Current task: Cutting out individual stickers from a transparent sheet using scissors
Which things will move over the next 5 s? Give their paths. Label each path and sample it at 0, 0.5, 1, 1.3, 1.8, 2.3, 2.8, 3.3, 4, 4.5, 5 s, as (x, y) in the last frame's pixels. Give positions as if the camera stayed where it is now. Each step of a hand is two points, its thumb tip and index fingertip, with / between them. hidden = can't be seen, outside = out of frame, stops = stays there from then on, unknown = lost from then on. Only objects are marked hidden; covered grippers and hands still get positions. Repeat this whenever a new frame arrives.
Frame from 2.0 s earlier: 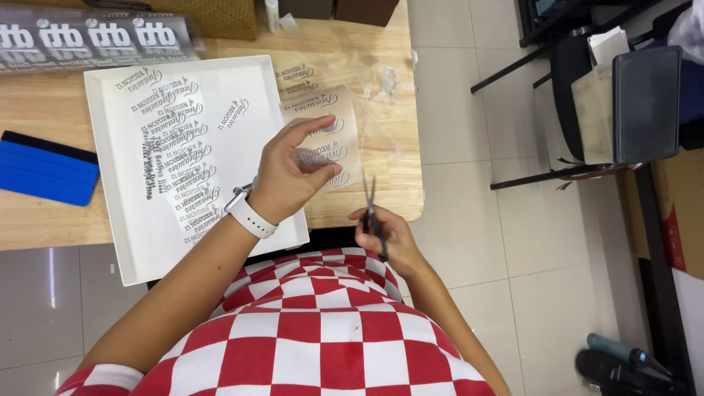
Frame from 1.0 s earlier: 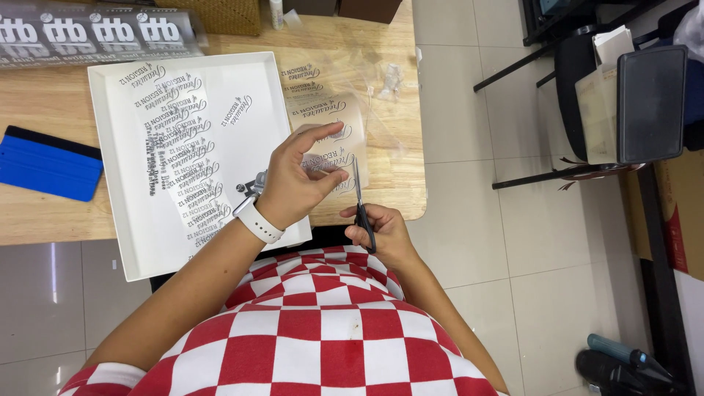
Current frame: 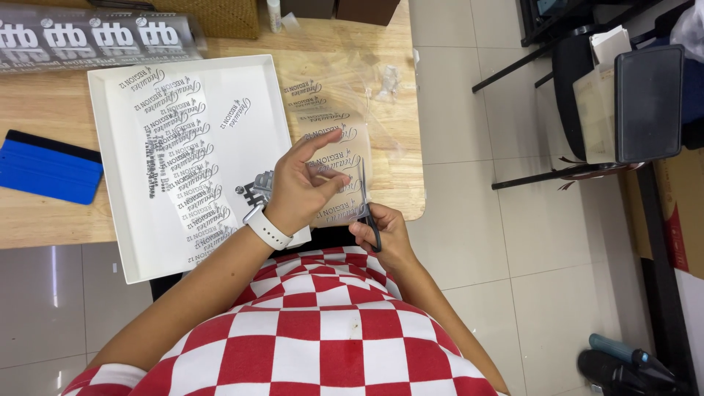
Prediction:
black-handled scissors: (366, 209) (366, 213) (366, 206) (365, 207) (367, 202) (364, 211) (362, 204) (367, 198) (372, 202) (369, 196) (370, 191)
long transparent sticker sheet: (333, 156) (332, 158) (335, 159) (335, 163) (339, 169) (335, 171) (334, 166) (340, 172) (339, 157) (342, 172) (344, 176)
left hand: (346, 180)/(338, 132) (340, 162)/(327, 122) (343, 180)/(340, 132) (343, 182)/(340, 134) (349, 191)/(347, 143) (344, 172)/(333, 132) (342, 174)/(334, 132) (349, 182)/(341, 140) (348, 161)/(335, 110) (348, 167)/(339, 119) (350, 172)/(343, 126)
right hand: (347, 226)/(352, 223) (349, 234)/(356, 226) (348, 220)/(354, 221) (347, 228)/(355, 223) (343, 219)/(350, 215) (342, 228)/(350, 222) (339, 218)/(346, 216) (342, 212)/(351, 209) (343, 221)/(354, 215) (345, 217)/(355, 213) (344, 209)/(353, 205)

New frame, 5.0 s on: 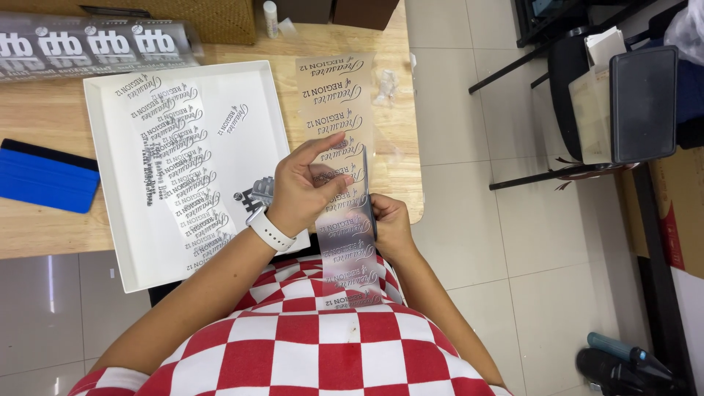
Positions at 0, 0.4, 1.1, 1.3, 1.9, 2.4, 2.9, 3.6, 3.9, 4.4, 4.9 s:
black-handled scissors: (368, 196) (371, 192) (369, 188) (367, 186) (371, 178) (369, 174) (366, 169) (352, 119) (336, 73) (347, 140) (363, 176)
long transparent sticker sheet: (343, 183) (347, 188) (343, 193) (343, 194) (346, 199) (344, 199) (339, 200) (328, 182) (313, 145) (244, 168) (256, 197)
left hand: (349, 178)/(341, 132) (355, 186)/(347, 139) (346, 165)/(335, 117) (347, 164)/(334, 117) (352, 182)/(341, 124) (354, 190)/(342, 126) (348, 187)/(338, 129) (334, 153)/(327, 100) (313, 104)/(308, 61) (248, 151)/(270, 96) (263, 182)/(299, 135)
right hand: (343, 214)/(352, 210) (345, 214)/(355, 206) (345, 206)/(354, 201) (341, 206)/(350, 202) (344, 199)/(355, 192) (342, 197)/(354, 189) (339, 189)/(350, 182) (328, 132)/(337, 128) (315, 88)/(321, 85) (334, 165)/(336, 147) (354, 205)/(354, 187)

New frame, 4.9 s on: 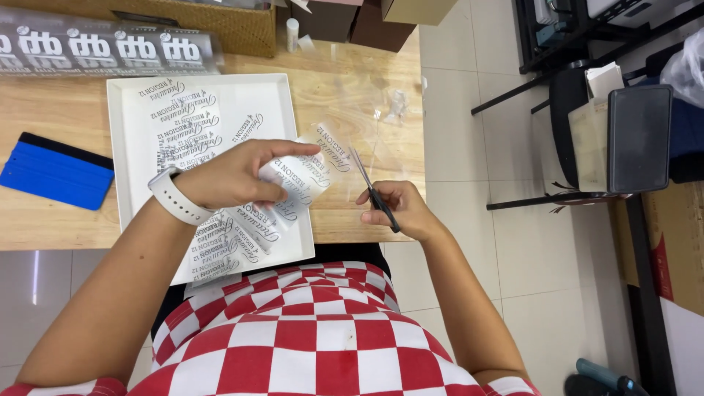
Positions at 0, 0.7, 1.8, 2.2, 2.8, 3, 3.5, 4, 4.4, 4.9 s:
black-handled scissors: (372, 191) (367, 193) (368, 187) (370, 193) (373, 203) (375, 207) (375, 213) (373, 210) stops
long transparent sticker sheet: (271, 207) (281, 215) (294, 220) (281, 216) (273, 216) (271, 215) (262, 206) (267, 208) (273, 217) (274, 218)
left hand: (279, 193)/(316, 150) (295, 207)/(331, 158) (302, 210)/(334, 158) (290, 208)/(331, 159) (282, 208)/(333, 165) (279, 210)/(331, 170) (272, 208)/(330, 175) (278, 207)/(333, 171) (291, 217)/(347, 185) (295, 217)/(351, 187)
right hand: (361, 220)/(362, 202) (355, 218)/(353, 202) (352, 207)/(352, 199) (358, 217)/(358, 207) (366, 229)/(361, 216) (372, 234)/(365, 221) (373, 245)/(367, 229) (364, 239)/(363, 225) stops

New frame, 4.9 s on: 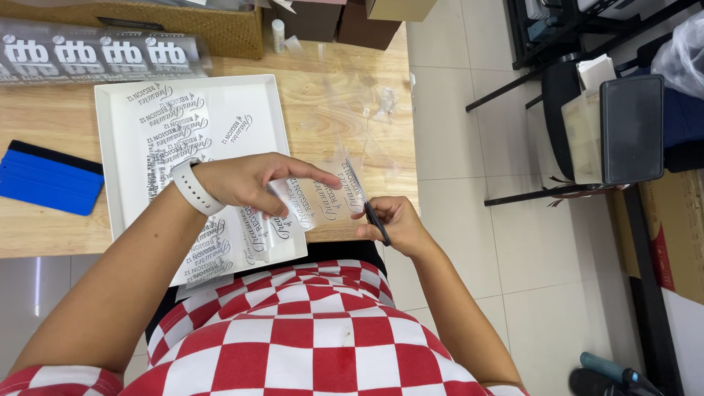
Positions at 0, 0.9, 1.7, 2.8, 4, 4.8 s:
black-handled scissors: (367, 205) (370, 223) (362, 213) (359, 216) (352, 222) (353, 221)
long transparent sticker sheet: (262, 217) (261, 211) (263, 216) (270, 219) (272, 226) (274, 235)
left hand: (283, 215)/(338, 184) (290, 193)/(333, 161) (293, 201)/(338, 165) (317, 188)/(336, 163) (312, 200)/(337, 177) (322, 207)/(346, 184)
right hand: (352, 234)/(358, 220) (367, 254)/(359, 240) (353, 243)/(353, 226) (350, 246)/(350, 230) (345, 251)/(344, 237) (337, 250)/(342, 231)

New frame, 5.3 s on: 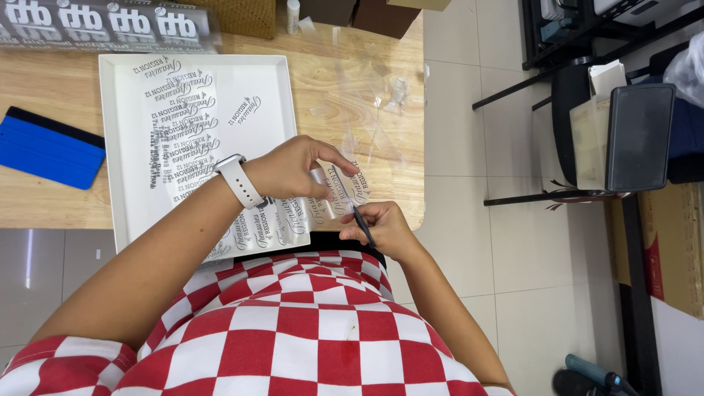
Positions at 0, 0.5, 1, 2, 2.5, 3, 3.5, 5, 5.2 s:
black-handled scissors: (356, 212) (352, 210) (398, 170) (377, 189) (371, 197) (356, 138) (395, 201) (365, 236) (363, 234)
long transparent sticker sheet: (279, 220) (277, 218) (276, 223) (277, 209) (278, 197) (273, 196) (280, 211) (269, 232) (269, 232)
small clear lettered sticker: (356, 179) (358, 172) (356, 157) (345, 206) (327, 221) (318, 157) (344, 201) stops
left hand: (328, 196)/(357, 173) (323, 193)/(352, 160) (320, 199)/(349, 149) (309, 151)/(302, 141) (278, 154)/(279, 129) (274, 169)/(275, 128) (318, 178)/(329, 157) (318, 209)/(345, 192) (319, 208)/(344, 190)
right hand: (338, 238)/(343, 223) (337, 235)/(343, 222) (365, 169)/(375, 171) (349, 209)/(362, 199) (335, 215)/(346, 201) (324, 153)/(337, 142) (373, 218)/(378, 200) (361, 269)/(351, 243) (359, 268)/(349, 242)

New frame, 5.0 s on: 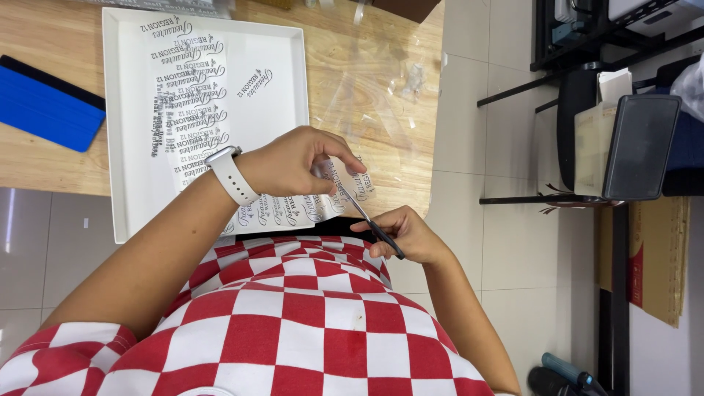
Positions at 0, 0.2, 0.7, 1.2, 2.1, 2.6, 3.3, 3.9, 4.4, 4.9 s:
black-handled scissors: (371, 223) (370, 221) (366, 217) (366, 219) (366, 220) (408, 171) (387, 194) (351, 218) (351, 212) (349, 212)
long transparent sticker sheet: (277, 211) (277, 211) (278, 213) (281, 217) (277, 221) (267, 215) (235, 198) (260, 202) stops
small clear lettered sticker: hidden hidden hidden hidden (365, 191) (356, 184) stops
left hand: (330, 191)/(358, 176) (331, 190)/(358, 173) (336, 190)/(361, 171) (341, 195)/(363, 177) (343, 199)/(367, 183) (335, 192)/(358, 175) (292, 182)/(310, 172) (311, 182)/(327, 167) (319, 179)/(334, 163) (313, 179)/(335, 159)
right hand: (365, 256)/(356, 229) (363, 255)/(354, 228) (358, 251)/(349, 223) (362, 248)/(353, 222) (350, 244)/(355, 231) (365, 183)/(385, 175) (364, 214)/(377, 195) (346, 247)/(339, 226) stops

